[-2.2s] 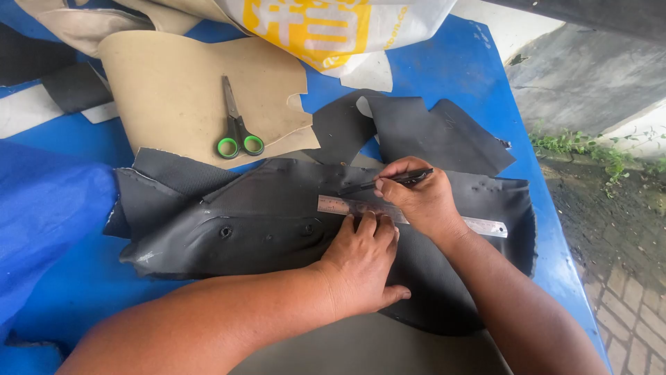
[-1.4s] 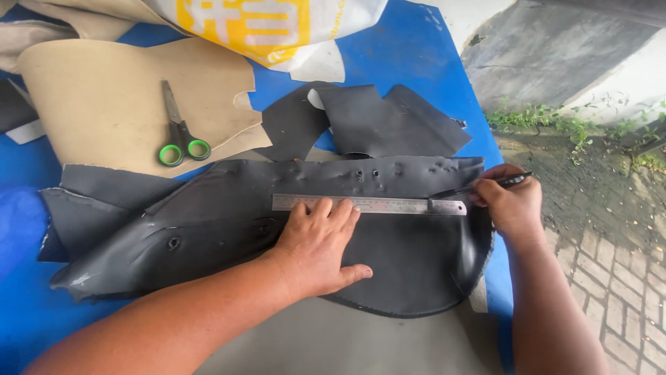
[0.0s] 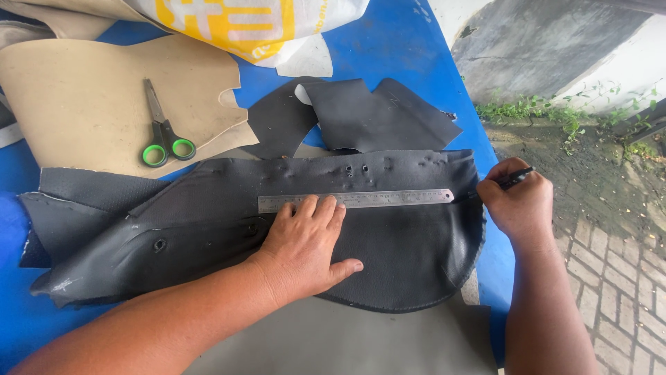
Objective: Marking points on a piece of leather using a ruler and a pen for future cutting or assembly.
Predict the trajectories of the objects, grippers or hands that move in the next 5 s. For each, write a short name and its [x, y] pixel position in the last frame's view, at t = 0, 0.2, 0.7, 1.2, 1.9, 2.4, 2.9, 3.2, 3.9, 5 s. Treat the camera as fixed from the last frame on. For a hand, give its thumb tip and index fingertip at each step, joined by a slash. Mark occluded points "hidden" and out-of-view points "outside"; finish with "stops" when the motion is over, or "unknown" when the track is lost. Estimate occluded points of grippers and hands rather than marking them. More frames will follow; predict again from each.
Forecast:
black pen: [495, 184] [475, 176] [367, 187] [478, 183] [490, 191] [405, 212] [414, 212] [474, 198] [517, 187] [365, 162]
left hand: [360, 267]/[337, 208] [366, 269]/[337, 211] [359, 269]/[339, 216] [356, 264]/[338, 211] [360, 260]/[338, 206] [359, 223]/[338, 192] [357, 226]/[336, 194] [360, 259]/[339, 205] [358, 261]/[337, 209] [362, 272]/[343, 215]
right hand: [491, 188]/[487, 186] [461, 179]/[475, 172] [354, 188]/[361, 179] [471, 182]/[474, 178] [486, 192]/[482, 189] [397, 223]/[404, 211] [403, 219]/[408, 212] [469, 205]/[468, 194] [496, 190]/[496, 185] [349, 175]/[349, 165]

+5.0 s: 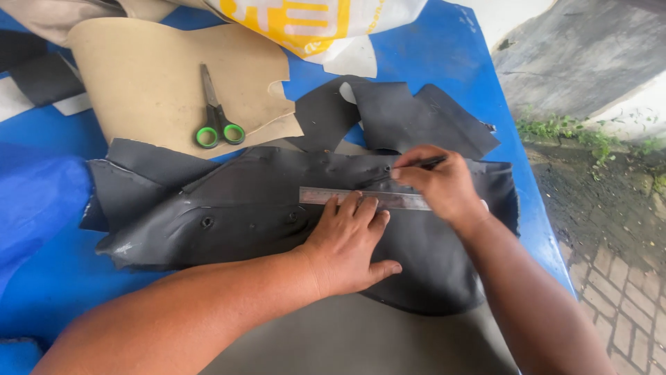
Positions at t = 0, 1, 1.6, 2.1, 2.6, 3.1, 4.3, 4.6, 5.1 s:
black pen: [412, 165] [530, 188] [500, 190] [411, 236] [357, 239] [473, 217] [504, 192] [503, 195] [432, 195]
left hand: [398, 272]/[382, 215] [388, 258]/[378, 213] [402, 239]/[383, 202] [387, 172]/[377, 183] [390, 179]/[377, 192] [395, 243]/[379, 199] [351, 204]/[355, 184] [356, 198]/[355, 194] [395, 270]/[385, 213]
right hand: [394, 175]/[395, 165] [517, 191]/[519, 186] [486, 200]/[488, 190] [390, 245]/[395, 237] [332, 233]/[327, 231] [463, 225]/[464, 218] [487, 191]/[498, 186] [483, 193]/[492, 189] [417, 194]/[426, 187]

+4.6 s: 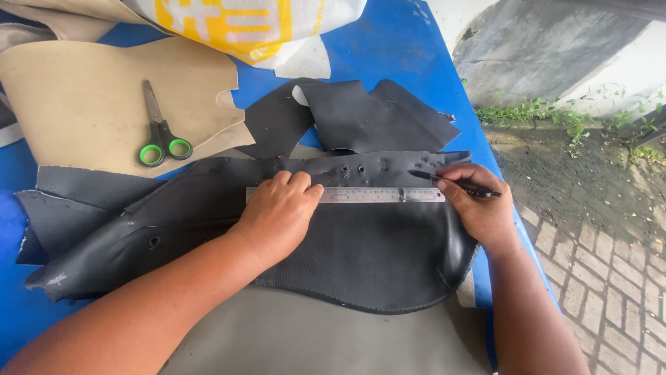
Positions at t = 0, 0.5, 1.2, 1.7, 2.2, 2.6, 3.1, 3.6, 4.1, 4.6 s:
black pen: [455, 183] [385, 190] [473, 178] [482, 183] [457, 194] [397, 210] [474, 187] [459, 175] [293, 169] [378, 160]
left hand: [312, 201]/[311, 197] [353, 271]/[342, 213] [351, 270]/[344, 213] [353, 272]/[344, 212] [354, 271]/[344, 212] [353, 273]/[345, 213] [353, 272]/[345, 210] [357, 267]/[342, 203] [354, 273]/[327, 206] [353, 270]/[329, 209]
right hand: [436, 183]/[444, 178] [371, 191]/[378, 183] [458, 178]/[463, 174] [471, 184]/[475, 179] [436, 196]/[444, 188] [385, 214]/[386, 206] [458, 190]/[462, 187] [445, 172]/[452, 169] [283, 172]/[282, 163] [356, 173]/[357, 163]

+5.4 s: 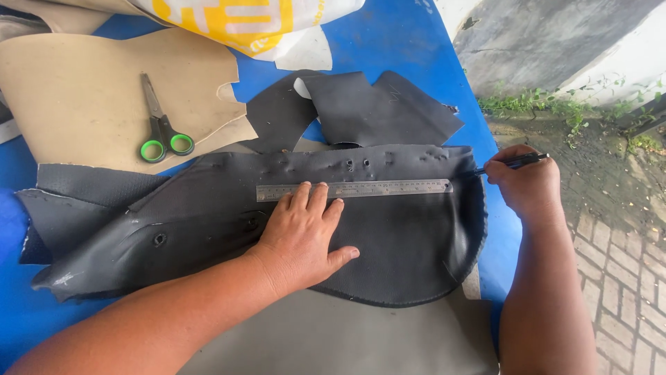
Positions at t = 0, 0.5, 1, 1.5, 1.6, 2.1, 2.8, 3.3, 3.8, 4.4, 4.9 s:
black pen: [504, 166] [484, 162] [282, 180] [282, 192] [287, 190] [392, 178] [515, 176] [505, 173] [512, 176] [335, 166] [291, 161]
right hand: [492, 169]/[491, 164] [470, 160]/[475, 158] [270, 187]/[263, 178] [269, 200]/[262, 195] [275, 200]/[270, 194] [381, 184]/[383, 172] [492, 184]/[494, 178] [487, 174]/[492, 168] [490, 184]/[492, 181] [323, 173]/[324, 158] [285, 165]/[279, 159]

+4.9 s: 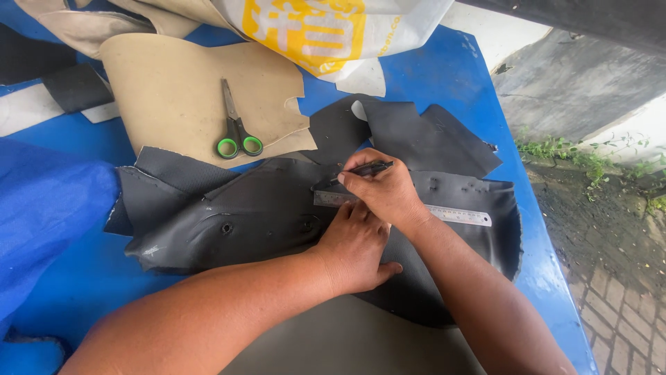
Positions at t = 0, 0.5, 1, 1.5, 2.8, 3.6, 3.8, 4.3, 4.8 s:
black pen: [354, 174] [439, 180] [524, 209] [541, 213] [450, 238] [497, 214] [498, 200] [497, 202] [543, 210]
right hand: [347, 176]/[344, 171] [421, 188]/[423, 181] [511, 209]/[516, 208] [527, 214]/[531, 211] [439, 230]/[442, 229] [486, 217]/[492, 209] [480, 197]/[489, 191] [487, 202]/[492, 197] [535, 209]/[536, 205]

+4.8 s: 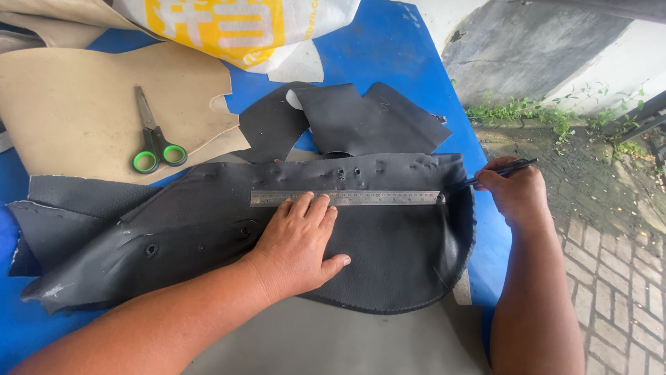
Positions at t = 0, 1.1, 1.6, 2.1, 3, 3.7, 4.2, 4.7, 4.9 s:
black pen: [489, 176] [312, 168] [270, 191] [306, 202] [414, 168] [302, 177] [382, 167] [496, 186] [495, 191]
steel ruler: [348, 198] [349, 198] [342, 200] [366, 201] [353, 189] [358, 202] stops
left hand: [347, 261]/[329, 210] [348, 261]/[331, 210] [343, 257]/[329, 218] [351, 269]/[335, 246] [323, 219]/[316, 185] [347, 263]/[327, 215] [340, 258]/[330, 211] [344, 252]/[333, 203] [344, 250]/[329, 201]
right hand: [481, 176]/[482, 172] [301, 174]/[299, 163] [256, 194]/[252, 190] [299, 206]/[290, 202] [397, 173]/[402, 163] [291, 186]/[286, 178] [364, 177]/[365, 171] [481, 187]/[485, 188] [483, 191]/[482, 191]

